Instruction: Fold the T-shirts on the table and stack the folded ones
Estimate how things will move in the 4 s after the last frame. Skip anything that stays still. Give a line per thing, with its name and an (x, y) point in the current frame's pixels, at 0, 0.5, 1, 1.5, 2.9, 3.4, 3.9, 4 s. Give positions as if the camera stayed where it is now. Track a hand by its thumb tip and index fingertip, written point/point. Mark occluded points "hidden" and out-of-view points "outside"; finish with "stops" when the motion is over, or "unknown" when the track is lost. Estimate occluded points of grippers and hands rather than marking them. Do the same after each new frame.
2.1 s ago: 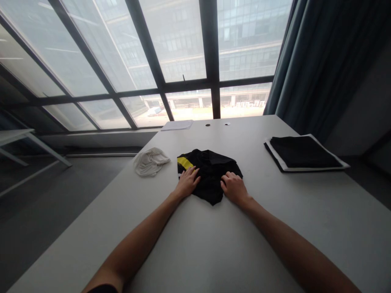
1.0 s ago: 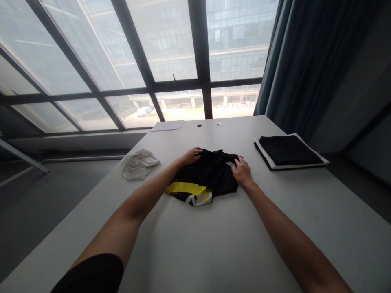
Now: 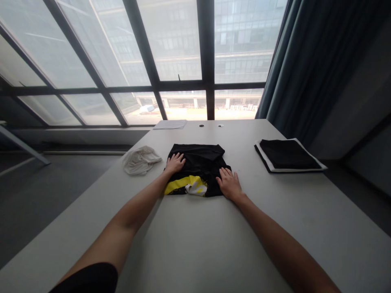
black T-shirt with yellow and white print: (198, 169) (201, 170) (203, 176) (202, 176) (202, 201) (214, 179) (212, 184) (213, 185)
left hand: (185, 159)/(183, 154) (186, 160)/(184, 155) (186, 163)/(187, 159) (175, 175)/(176, 171) (190, 180)/(190, 169) (204, 164)/(202, 155) (199, 208)/(203, 193) (197, 205)/(200, 191)
right hand: (218, 178)/(219, 169) (222, 184)/(226, 178) (225, 157)/(223, 155) (221, 171)/(221, 170) (221, 174)/(228, 165) (231, 158)/(231, 152) (228, 210)/(224, 195) (230, 206)/(226, 192)

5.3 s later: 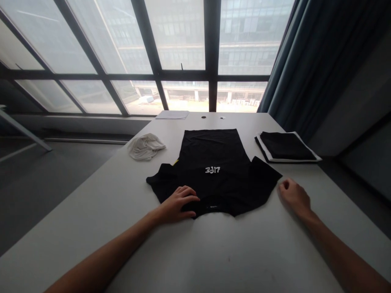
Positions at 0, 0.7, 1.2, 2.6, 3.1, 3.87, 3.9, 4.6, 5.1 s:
black T-shirt with yellow and white print: (214, 172) (214, 172) (215, 172) (214, 187) (215, 187) (217, 193) stops
left hand: (195, 216)/(201, 203) (191, 210)/(195, 208) (193, 217)/(196, 213) (223, 201)/(229, 184) (225, 201)/(231, 185) (225, 196)/(230, 189) (225, 193)/(229, 187) (228, 199)/(231, 182) (225, 184)/(225, 171)
right hand: (281, 184)/(282, 186) (274, 173)/(274, 174) (239, 212)/(236, 209) (271, 178)/(274, 171) (241, 183)/(237, 174) (232, 201)/(228, 188) (232, 198)/(228, 187) (231, 177)/(233, 167) (229, 170)/(229, 163)

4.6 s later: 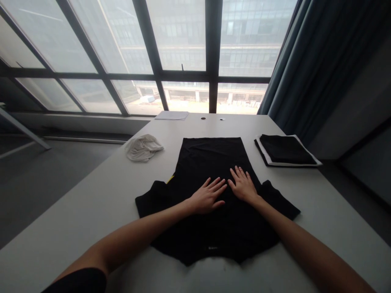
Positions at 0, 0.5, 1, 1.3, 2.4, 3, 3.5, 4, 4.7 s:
black T-shirt with yellow and white print: (214, 197) (214, 196) (215, 196) (214, 195) (213, 184) stops
left hand: (225, 204)/(229, 185) (222, 188)/(222, 174) (202, 163)/(200, 156) (201, 155)/(198, 148) (217, 152)/(216, 146) (217, 182)/(221, 170) (199, 175)/(200, 164) (157, 181)/(155, 172) (150, 182)/(150, 174)
right hand: (229, 181)/(231, 169) (227, 173)/(228, 165) (220, 170)/(223, 160) (224, 158)/(227, 153) (222, 149)/(223, 144) (217, 175)/(218, 166) (217, 178)/(219, 168) stops

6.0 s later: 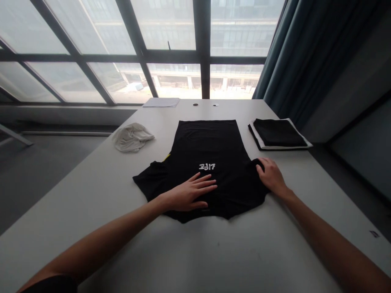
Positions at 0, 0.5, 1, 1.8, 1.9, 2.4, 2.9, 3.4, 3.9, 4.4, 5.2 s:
left hand: (207, 207)/(219, 189) (243, 215)/(254, 202) unknown
right hand: (257, 165)/(257, 159) (270, 170)/(271, 172) (264, 165)/(261, 160) (243, 176)/(241, 164) unknown

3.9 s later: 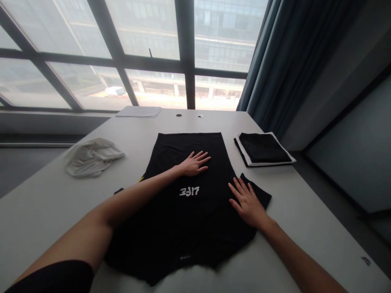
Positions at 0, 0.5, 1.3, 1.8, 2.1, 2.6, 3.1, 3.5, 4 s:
left hand: (208, 165)/(211, 155) (220, 201)/(225, 183) (226, 221)/(236, 201) (207, 219)/(209, 195) (208, 225)/(210, 199) (200, 215)/(199, 192) (199, 213)/(200, 193) (199, 218)/(201, 196) (190, 252)/(196, 237)
right hand: (231, 200)/(228, 184) (254, 187)/(253, 177) (259, 196)/(264, 197) (259, 195)/(259, 194) stops

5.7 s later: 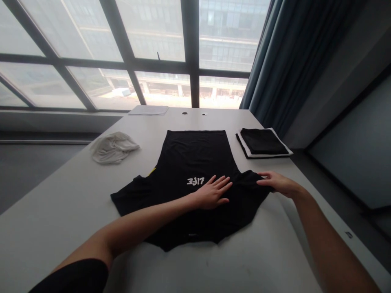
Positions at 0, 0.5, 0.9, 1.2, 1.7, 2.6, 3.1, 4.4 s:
left hand: (229, 200)/(233, 182) (222, 174)/(221, 167) (225, 188)/(230, 172) (223, 184)/(229, 173) (241, 236)/(254, 215) (238, 211)/(239, 190) (237, 210)/(237, 187) (239, 241)/(255, 220)
right hand: (255, 182)/(252, 176) (234, 177)/(229, 172) (236, 173)/(232, 168) (235, 170)/(232, 169) (235, 169)/(233, 169) (238, 167)/(235, 167) (230, 175)/(224, 167) (237, 168)/(233, 162)

